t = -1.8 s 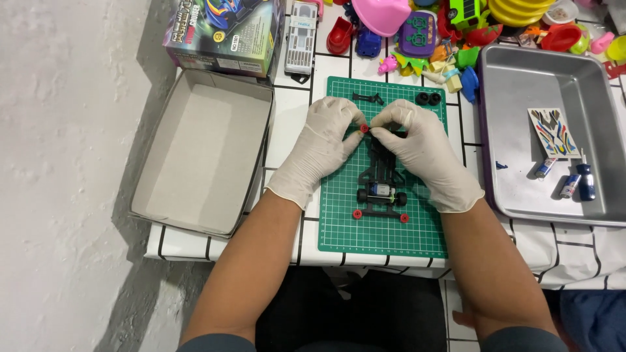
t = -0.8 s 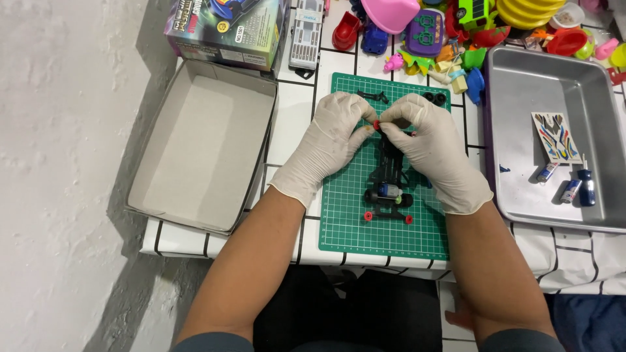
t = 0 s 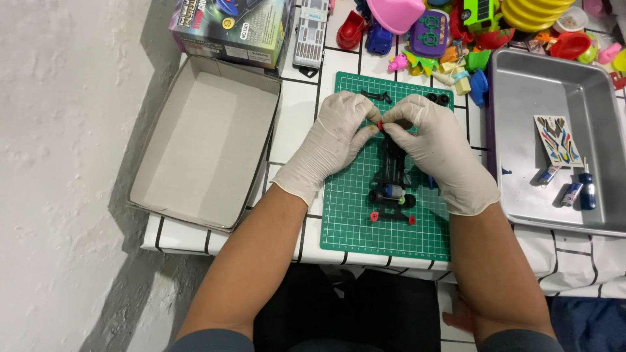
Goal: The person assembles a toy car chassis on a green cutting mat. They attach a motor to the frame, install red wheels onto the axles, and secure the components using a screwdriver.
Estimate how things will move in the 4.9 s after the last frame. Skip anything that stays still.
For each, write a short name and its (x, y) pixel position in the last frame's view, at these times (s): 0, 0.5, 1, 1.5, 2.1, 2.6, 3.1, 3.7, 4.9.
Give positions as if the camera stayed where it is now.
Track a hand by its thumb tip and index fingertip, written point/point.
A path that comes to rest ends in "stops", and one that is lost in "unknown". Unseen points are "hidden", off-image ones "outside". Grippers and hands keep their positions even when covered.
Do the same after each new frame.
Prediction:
black toy car chassis with red rollers: (393, 174) (393, 173) (396, 173) (395, 174) (387, 189) (380, 194) (401, 187) (401, 187) (393, 175)
left hand: (379, 127)/(371, 121) (379, 127)/(371, 121) (379, 129)/(372, 123) (379, 127)/(369, 121) (363, 131)/(358, 127) (340, 110)/(356, 103) (389, 122)/(396, 125) (428, 155)/(422, 154) (407, 200)/(415, 176)
right hand: (388, 124)/(385, 123) (383, 124)/(384, 124) (389, 124)/(381, 120) (386, 126)/(380, 123) (362, 155)/(359, 153) (352, 160)/(353, 157) (402, 135)/(405, 131) (421, 155)/(420, 150) (423, 200)/(427, 195)

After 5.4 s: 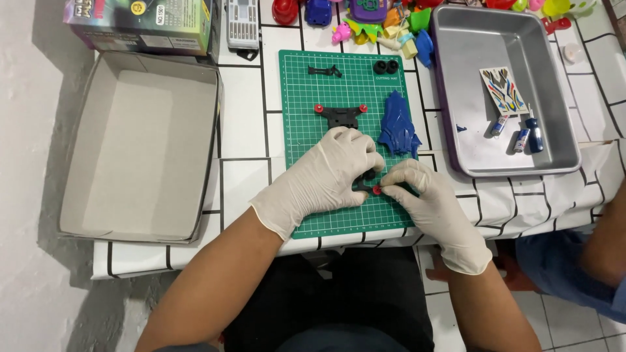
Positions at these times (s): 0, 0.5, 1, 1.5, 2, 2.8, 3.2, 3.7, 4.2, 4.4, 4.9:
black toy car chassis with red rollers: (343, 125) (343, 124) (343, 124) (342, 124) (343, 123) (342, 122) (342, 122) (349, 150) stops
left hand: (366, 196)/(371, 174) (367, 197)/(371, 177) (367, 196)/(369, 176) (366, 197)/(368, 175) (366, 196)/(369, 175) (368, 195)/(369, 173) (367, 196)/(370, 173) (371, 171)/(375, 140) (299, 153)/(300, 141) (303, 148)/(303, 146) (358, 217)/(356, 210)
right hand: (381, 189)/(381, 184) (377, 193)/(379, 190) (378, 190)/(381, 190) (381, 193)/(380, 192) (379, 192)/(376, 191) (381, 192)/(378, 188) (381, 192)/(382, 189) (404, 180)/(404, 168) (404, 175)/(410, 192) (403, 174)/(409, 191) (395, 216)/(397, 209)

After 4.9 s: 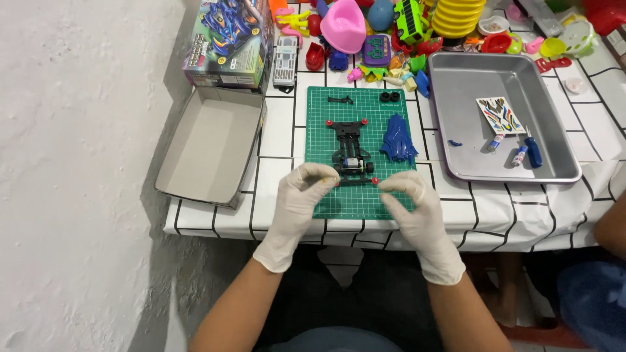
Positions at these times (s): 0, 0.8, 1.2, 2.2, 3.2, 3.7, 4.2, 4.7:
left hand: (339, 180)/(338, 175) (359, 238)/(356, 220) (330, 193)/(319, 176) (336, 183)/(329, 181) stops
right hand: (377, 194)/(378, 187) (351, 242)/(347, 236) (358, 203)/(355, 197) (333, 176)/(334, 174) (334, 178)/(334, 178) stops

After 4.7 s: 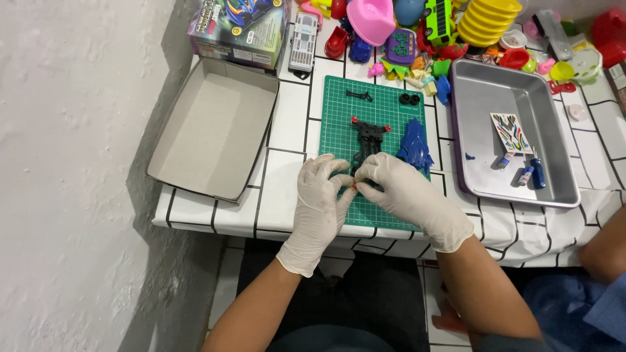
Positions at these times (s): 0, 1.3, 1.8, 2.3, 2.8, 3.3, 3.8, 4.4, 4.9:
black toy car chassis with red rollers: (369, 146) (373, 150) (370, 126) (370, 139) (370, 160) stops
left hand: (356, 189)/(350, 188) (351, 119)/(361, 112) (338, 78)/(344, 71) (343, 82)/(347, 78) (350, 88)/(352, 83) (352, 78)/(351, 74) (360, 79)/(362, 74) (325, 42)/(335, 38) (332, 168)/(334, 145)
right hand: (359, 186)/(360, 188) (375, 187)/(376, 153) (375, 163)/(373, 134) (374, 174)/(372, 145) (381, 169)/(382, 143) (414, 105)/(416, 88) (449, 98)/(445, 92) (427, 184)/(423, 171) (424, 183)/(425, 165)

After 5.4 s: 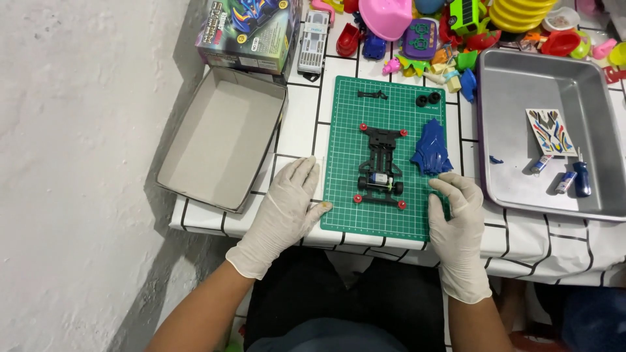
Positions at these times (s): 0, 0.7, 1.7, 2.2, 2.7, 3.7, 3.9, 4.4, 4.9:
black toy wheel: (422, 101) (422, 101) (422, 101) (422, 101) (423, 101) (389, 100) stops
thin metal axle rod: (323, 166) (313, 168) (319, 163) (327, 125) (359, 78) (376, 81) stops
left hand: (335, 205)/(320, 167) (309, 182)/(301, 179) (306, 173)/(300, 173) (334, 130)/(336, 127) (363, 83)/(365, 73) (382, 80)/(382, 77) (383, 81)/(384, 78) (385, 82)/(387, 79) (386, 83)/(388, 80)
right hand: (433, 194)/(432, 181) (436, 196)/(433, 185) (436, 196)/(432, 187) (438, 156)/(441, 136) (420, 106)/(424, 94) (385, 106)/(390, 83) (386, 106)/(390, 83) (392, 104)/(394, 83) (395, 103)/(397, 82)

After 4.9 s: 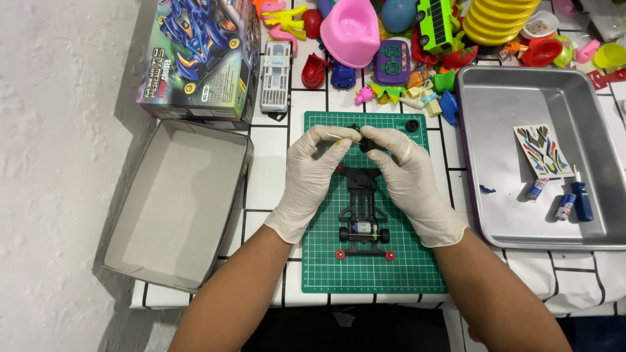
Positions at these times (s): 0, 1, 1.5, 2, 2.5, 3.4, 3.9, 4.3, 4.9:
black toy car chassis with red rollers: (363, 211) (363, 211) (363, 212) (360, 197) (358, 195) stops
black toy wheel: (366, 145) (369, 148) (406, 138) (418, 149) (413, 151) (400, 156) (388, 163) (380, 166) (379, 165)
thin metal axle rod: (341, 138) (355, 146) (385, 135) (390, 162) (388, 161) (380, 159) (376, 164) hidden hidden
left hand: (353, 136)/(355, 133) (360, 139)/(360, 134) (363, 196)/(359, 162) (352, 179)/(354, 154) (349, 177)/(353, 150) (349, 173)/(352, 145) stops
right hand: (367, 152)/(367, 128) (358, 158)/(364, 130) (400, 145)/(401, 123) (411, 154)/(402, 141) (404, 151)/(399, 142) (394, 165)/(393, 147) (383, 175)/(381, 151) (374, 179)/(379, 156) (374, 175)/(380, 158)

